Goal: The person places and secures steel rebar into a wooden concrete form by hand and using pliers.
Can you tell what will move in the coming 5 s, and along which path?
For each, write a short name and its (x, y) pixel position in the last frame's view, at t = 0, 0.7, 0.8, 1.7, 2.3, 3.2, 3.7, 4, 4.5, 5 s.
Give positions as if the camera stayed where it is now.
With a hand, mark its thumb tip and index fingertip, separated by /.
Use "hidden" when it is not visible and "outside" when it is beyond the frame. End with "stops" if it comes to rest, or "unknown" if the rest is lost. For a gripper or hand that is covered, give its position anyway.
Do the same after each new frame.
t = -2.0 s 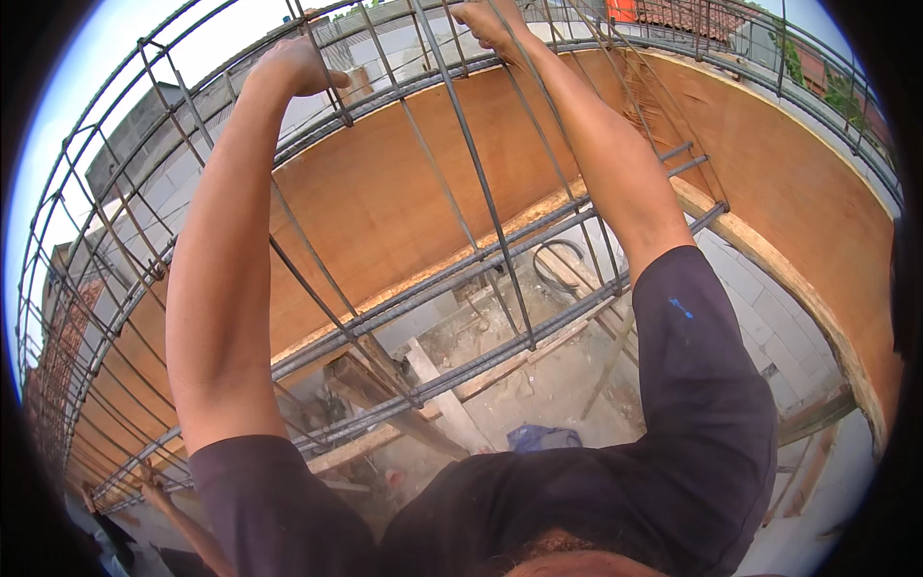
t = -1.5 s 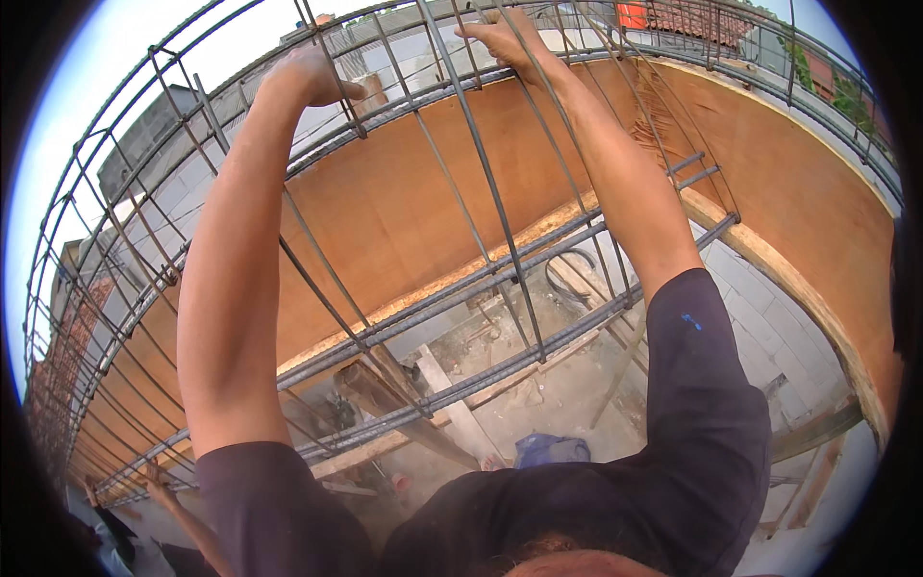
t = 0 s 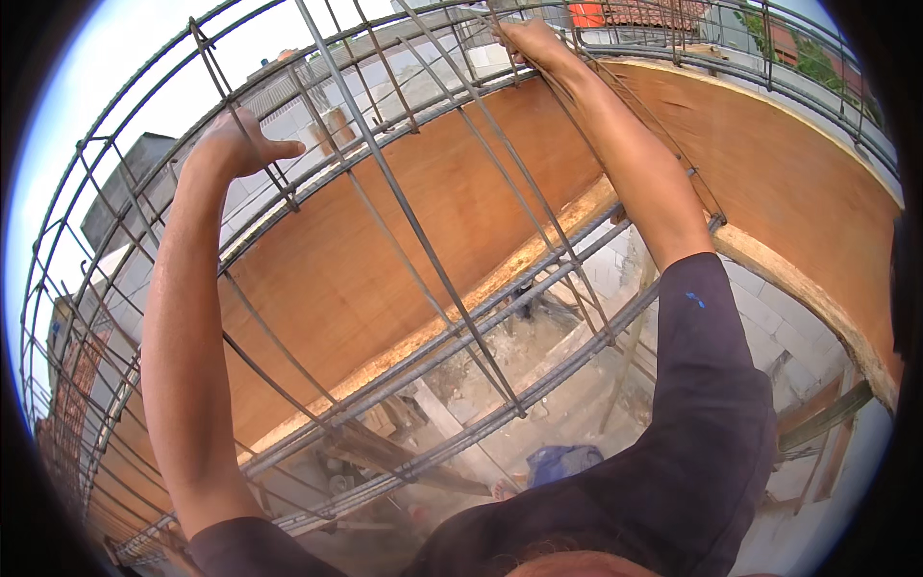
long steel rebar cage: (339, 281) (324, 290) (325, 292) (330, 314) (330, 322) (332, 294) (323, 279) (301, 295) (317, 298) (311, 298)
left hand: (296, 151)/(245, 144) (288, 145)/(237, 137) (293, 145)/(241, 139) (295, 141)/(232, 150) (291, 143)/(235, 144) (348, 116)/(345, 129) (398, 55)/(389, 50) (407, 46)/(405, 34) (411, 33)/(407, 30) (456, 27)/(436, 11)
right hand: (488, 26)/(497, 44) (482, 7)/(479, 34) (488, 5)/(484, 35) (497, 6)/(494, 21) outside/(473, 22) (458, 18)/(470, 18) (447, 25)/(459, 15) (453, 28)/(459, 27) (455, 30)/(462, 39) (469, 25)/(472, 28)

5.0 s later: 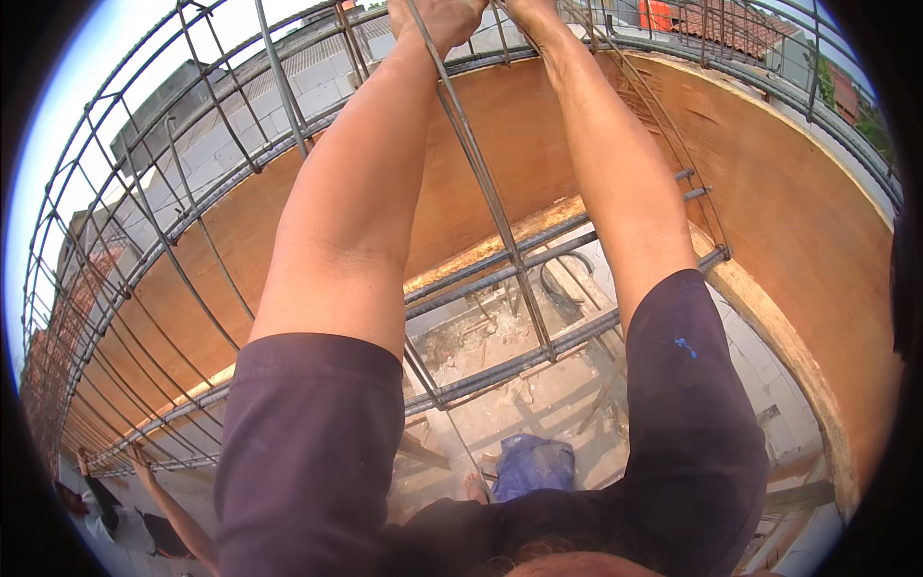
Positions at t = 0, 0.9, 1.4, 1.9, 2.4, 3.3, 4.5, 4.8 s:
long steel rebar cage: (296, 245) (286, 268) (283, 272) (311, 268) (311, 257) (292, 261) (312, 233) (303, 237)
right hand: outside outside outside outside outside outside (615, 289)/(621, 253) (593, 274)/(600, 268)

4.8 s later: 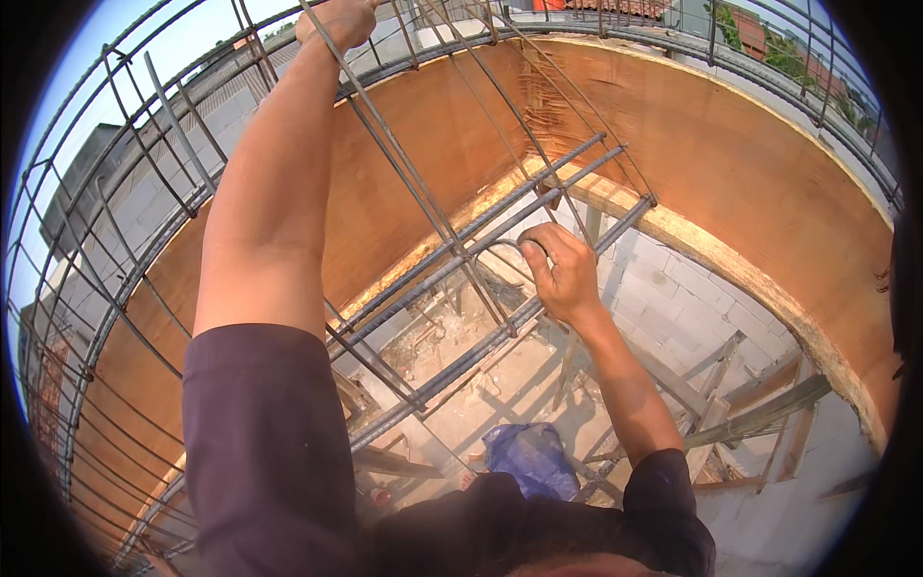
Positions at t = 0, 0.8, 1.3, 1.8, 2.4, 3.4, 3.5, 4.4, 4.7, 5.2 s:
long steel rebar cage: (245, 281) (239, 284) (236, 286) (253, 280) (256, 292) (250, 304) (248, 293) (324, 219) (347, 222) (294, 273)
left hand: (360, 6)/(358, 8) outside/(356, 2) outside/(353, 2) (365, 8)/(356, 7) (367, 20)/(371, 21) (402, 5)/(400, 4) outside (343, 54)/(314, 34) (357, 49)/(327, 45) (416, 55)/(368, 50)
right hand: (529, 247)/(534, 241) (529, 259)/(529, 237) (582, 319)/(582, 284) (520, 193)/(530, 207) outside/(405, 7) outside outside (528, 311)/(564, 255) unknown

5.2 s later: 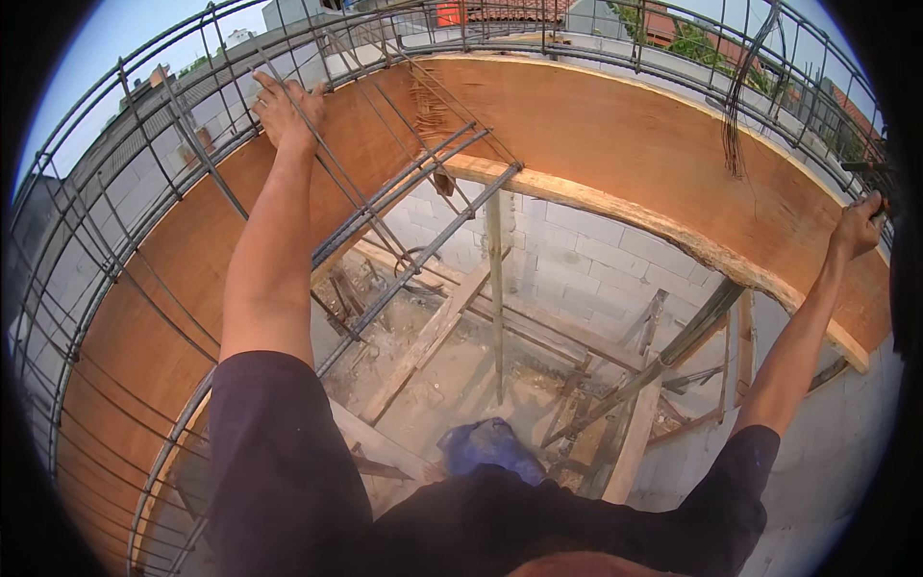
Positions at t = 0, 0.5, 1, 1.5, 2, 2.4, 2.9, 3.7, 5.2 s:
long steel rebar cage: (231, 274) (211, 302) (211, 286) (222, 292) (219, 291) (213, 299) (217, 296) (215, 299) (213, 281)
black pliers with orange bands: (878, 202) (685, 187) (411, 75) (382, 42) (362, 45) (356, 61) (363, 37) (359, 53) (371, 45)
left hand: (314, 88)/(279, 88) (292, 136)/(280, 94) (168, 59)/(154, 71) (169, 53)/(152, 110) (169, 53)/(153, 110) (187, 58)/(151, 129) (191, 56)/(157, 126) (185, 63)/(151, 129) (194, 64)/(164, 112)
right hand: (866, 189)/(857, 193) (694, 197)/(676, 205) (424, 86)/(422, 86) (399, 46)/(393, 44) (380, 53)/(361, 37) (390, 73)/(401, 66) (401, 38)/(396, 34) (387, 63)/(400, 58) (396, 50)/(397, 39)

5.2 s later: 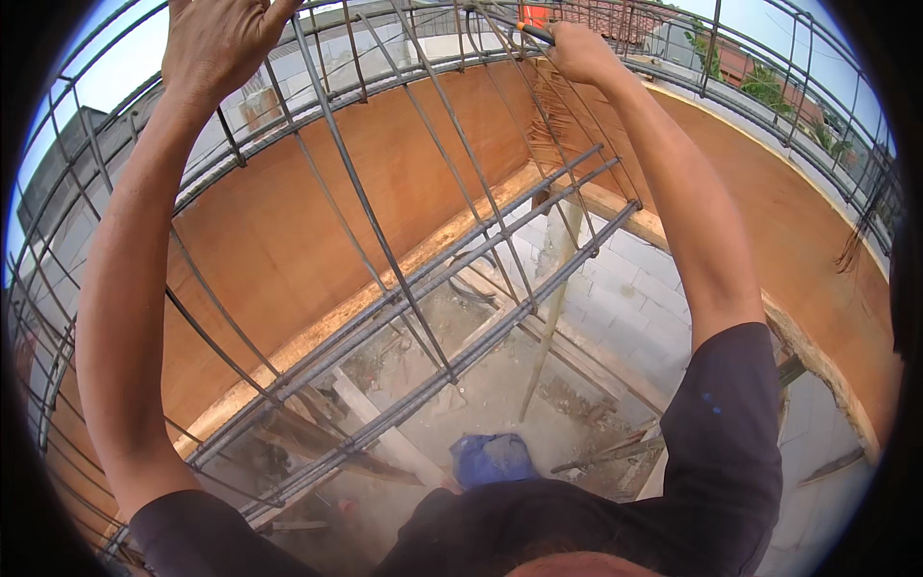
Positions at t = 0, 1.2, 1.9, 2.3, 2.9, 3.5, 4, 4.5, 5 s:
long steel rebar cage: (281, 260) (275, 248) (252, 272) (288, 248) (300, 228) (210, 323) (207, 354) (244, 310) (198, 367)
black pliers with orange bands: (522, 27) (684, 256) (586, 303) (545, 289) (537, 267) (535, 264) (536, 260) (542, 257) (534, 254)
left hand: outside/(259, 30) outside/(254, 33) (428, 459)/(439, 460) (279, 341)/(320, 300) (250, 304)/(289, 335) (333, 328)/(383, 327) (253, 534)/(271, 528) (114, 427)/(103, 414) (86, 391)/(117, 396)
right hand: (550, 42)/(551, 30) (648, 275)/(647, 239) (571, 294)/(563, 306) (544, 272)/(538, 286) (537, 280)/(520, 274) (541, 258)/(526, 248) (542, 241)/(527, 235) (546, 245)/(533, 236) (544, 251)/(527, 247)

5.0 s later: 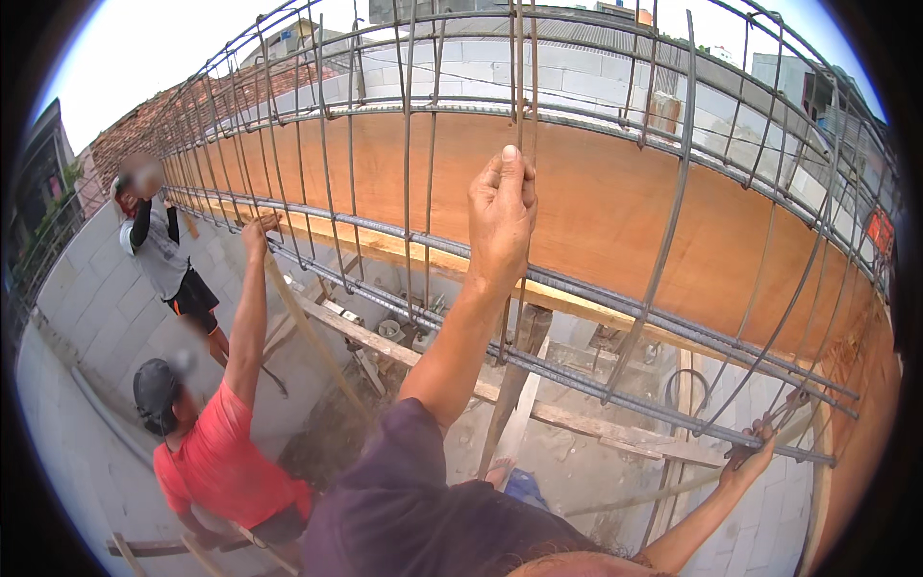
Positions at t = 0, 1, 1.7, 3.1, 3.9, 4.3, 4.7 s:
long steel rebar cage: (577, 238) (577, 231) (579, 234) (586, 240) (636, 243) (662, 237) (677, 243)
left hand: (511, 145)/(533, 180) (501, 150)/(526, 188) (503, 22)/(533, 57) (386, 2)/(410, 25) (713, 59)/(682, 69) (715, 27)/(718, 73) (713, 7)/(716, 47)
right hand: (775, 429)/(768, 415) (771, 429)/(767, 414) (774, 428)/(771, 413) (770, 427)/(768, 412) (765, 427)/(762, 412) (760, 418)/(752, 410) (765, 412)/(751, 412)

